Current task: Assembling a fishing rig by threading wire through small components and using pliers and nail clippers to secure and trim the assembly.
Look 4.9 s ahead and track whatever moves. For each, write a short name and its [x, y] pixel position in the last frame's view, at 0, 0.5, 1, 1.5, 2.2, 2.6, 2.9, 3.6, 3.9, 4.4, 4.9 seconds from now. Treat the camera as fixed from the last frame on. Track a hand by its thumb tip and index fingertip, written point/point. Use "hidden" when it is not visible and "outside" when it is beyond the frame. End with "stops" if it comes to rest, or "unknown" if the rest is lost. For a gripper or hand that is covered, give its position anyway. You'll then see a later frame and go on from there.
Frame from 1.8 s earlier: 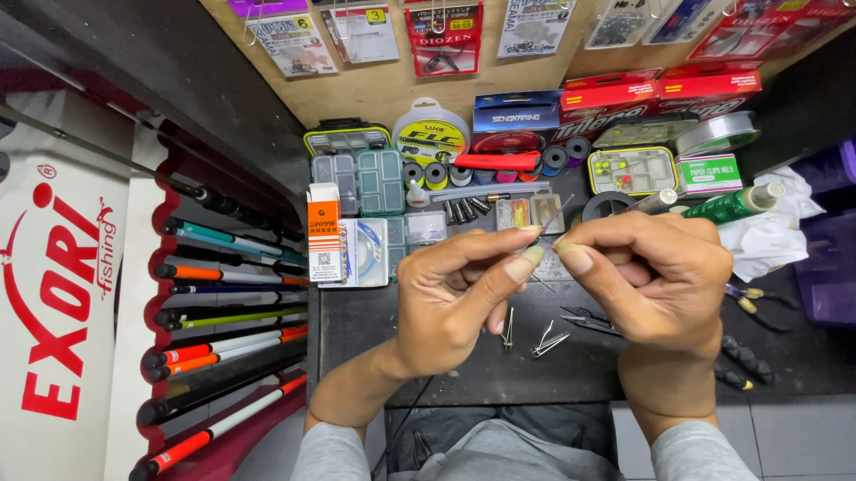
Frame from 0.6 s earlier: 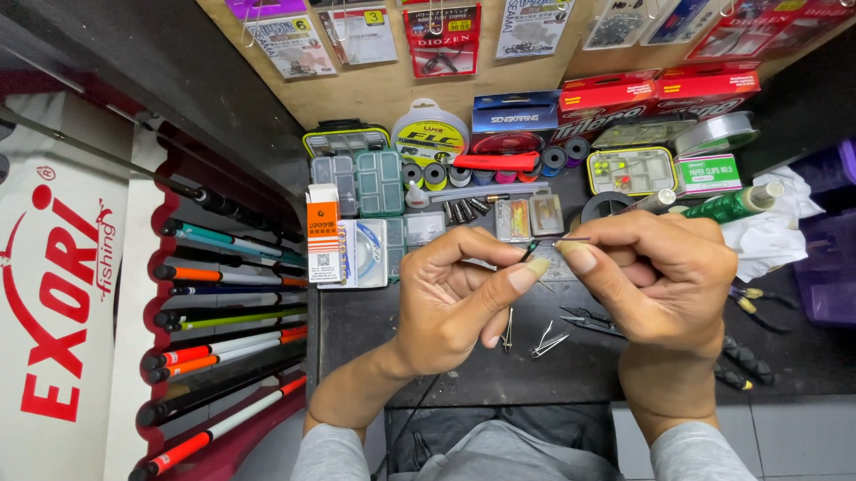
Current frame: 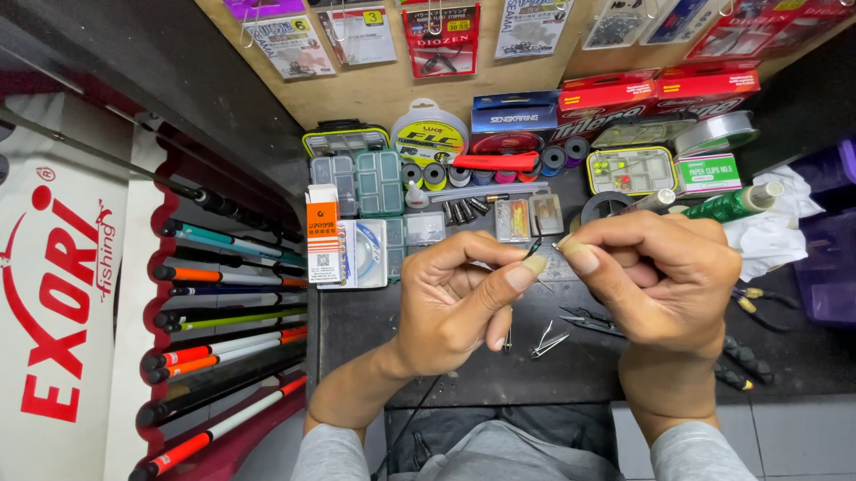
thin black rod tip with green wrap and cord end: [532, 250] [529, 245] [528, 248] [529, 248] [531, 245] [532, 245] [531, 247] [512, 258] [506, 250] [502, 250] [492, 244]
small silver metal connector: [556, 247] [558, 249] [556, 248] [557, 248] [556, 248] [555, 248] [551, 244] [553, 247] [548, 245] [547, 247] [539, 252]
left hand: [523, 274]/[523, 266] [517, 269]/[523, 259] [529, 275]/[525, 260] [526, 272]/[525, 262] [525, 272]/[526, 257] [527, 271]/[524, 247] [523, 275]/[525, 253] [534, 275]/[519, 245] [528, 259]/[522, 245] [529, 258]/[527, 240] [520, 250]/[520, 238]
right hand: [568, 241]/[571, 249] [566, 247]/[580, 236] [561, 246]/[575, 237] [560, 246]/[578, 234] [550, 251]/[560, 236] [560, 246]/[569, 238] [550, 246]/[559, 235] [547, 250]/[570, 238] [549, 252]/[572, 230] [551, 254]/[575, 231] [546, 263]/[569, 230]

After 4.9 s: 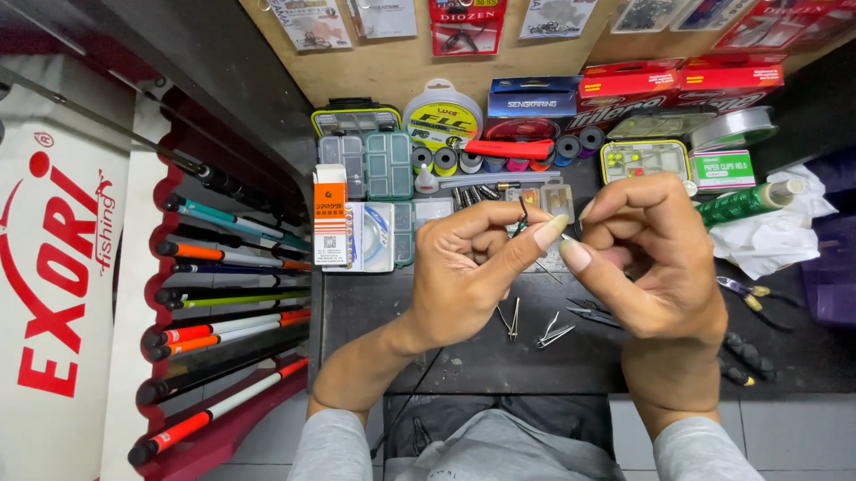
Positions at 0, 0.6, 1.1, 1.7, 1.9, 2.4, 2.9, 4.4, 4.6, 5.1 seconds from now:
thin black rod tip with green wrap and cord end: [519, 227] [489, 221] [478, 202] [462, 190] [463, 188] [461, 187] [462, 186] [511, 221] stops
small silver metal connector: [567, 238] [546, 279] hidden hidden hidden hidden hidden hidden hidden hidden
thin metal needle tool: [547, 271] [547, 271] [521, 252] hidden hidden hidden hidden [574, 240] [565, 240] [563, 242]
left hand: [549, 234]/[548, 222] [514, 231]/[519, 216] [504, 214]/[506, 201] [484, 205]/[489, 191] [482, 204]/[489, 192] [481, 203]/[486, 192] [483, 202]/[488, 193] [527, 233]/[533, 219] stops
right hand: [574, 249]/[600, 215] [554, 279]/[549, 261] [532, 273]/[537, 262] [506, 252]/[510, 250] [499, 247]/[505, 254] [493, 250]/[509, 261] [490, 250]/[508, 263] [610, 286]/[612, 282] [600, 285]/[601, 279] [597, 283]/[599, 277]

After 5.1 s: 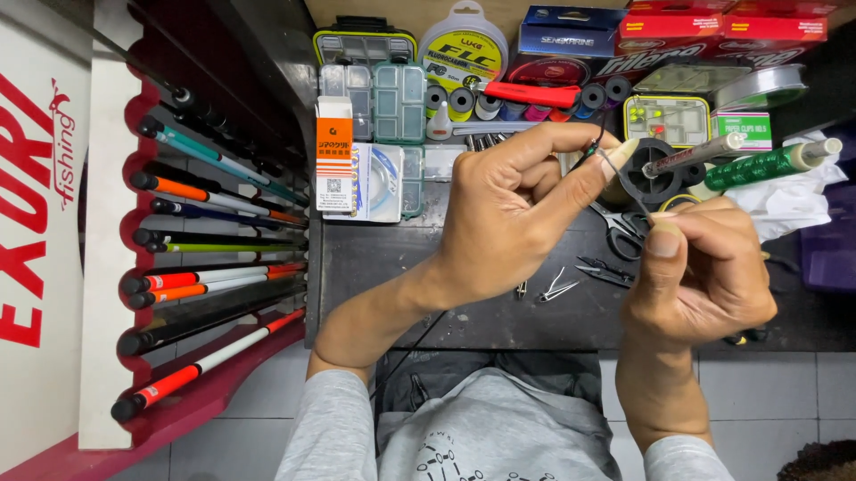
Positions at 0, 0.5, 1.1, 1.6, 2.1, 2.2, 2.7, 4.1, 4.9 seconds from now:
thin black rod tip with green wrap and cord end: [588, 152] [588, 151] [590, 154] [578, 142] [575, 143] [580, 142] [592, 153] [579, 135] [558, 119]
thin metal needle tool: [626, 183] [637, 181] [629, 182] hidden hidden hidden hidden [548, 234] [548, 234]
left hand: [609, 165]/[610, 149] [613, 164]/[610, 147] [611, 165]/[612, 149] [604, 156]/[604, 144] [602, 158]/[604, 140] [604, 161]/[605, 139] [611, 163]/[617, 146] [609, 148]/[609, 126] [583, 133]/[580, 107]
right hand: [669, 228]/[661, 223] [678, 225]/[671, 224] [674, 225]/[667, 224] [637, 189]/[631, 201] [544, 210]/[555, 207] [564, 197]/[575, 195] [621, 127]/[613, 110] [780, 401]/[769, 415] [520, 166]/[527, 163]

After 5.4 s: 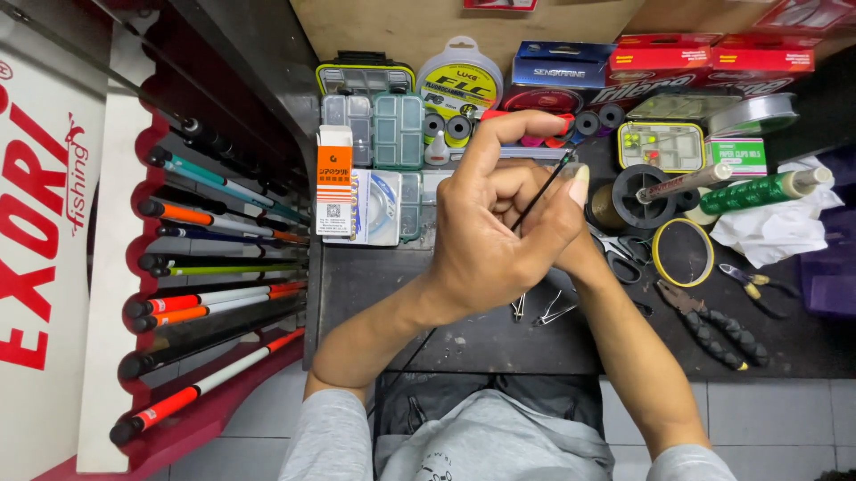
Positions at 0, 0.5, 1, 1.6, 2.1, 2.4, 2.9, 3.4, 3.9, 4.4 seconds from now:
thin black rod tip with green wrap and cord end: [546, 186] [566, 197] [577, 225] [580, 209] [596, 210] [579, 201] [574, 186] stops
large metal nail clipper: [518, 307] [518, 307] [518, 307] [529, 315] [715, 211] [719, 191] [702, 182] [661, 197] [655, 203] [647, 206]
left hand: [581, 185]/[561, 128] [597, 203]/[579, 154] [539, 176]/[598, 186] [606, 210]/[603, 196] [617, 230]/[605, 194] [602, 225]/[597, 196] [600, 210]/[600, 199] [599, 216]/[603, 203] [596, 223]/[598, 212] [599, 222]/[602, 214]
right hand: [524, 204]/[528, 205] [585, 262]/[583, 250] [528, 308]/[546, 292] [515, 311]/[529, 314] [699, 216]/[710, 222] [774, 203]/[718, 191] [698, 223]/[783, 149] [644, 246]/[735, 201] [636, 251]/[723, 209] [627, 248]/[719, 216]

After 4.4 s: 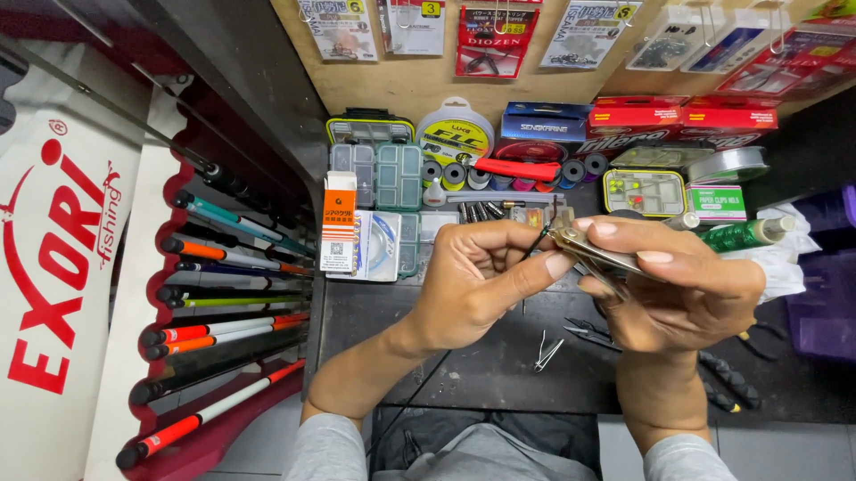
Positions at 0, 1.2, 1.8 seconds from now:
large metal nail clipper: [595, 254] [632, 250] [640, 252]
right hand: [590, 288]/[661, 263] [607, 282]/[692, 258] [623, 291]/[702, 244]

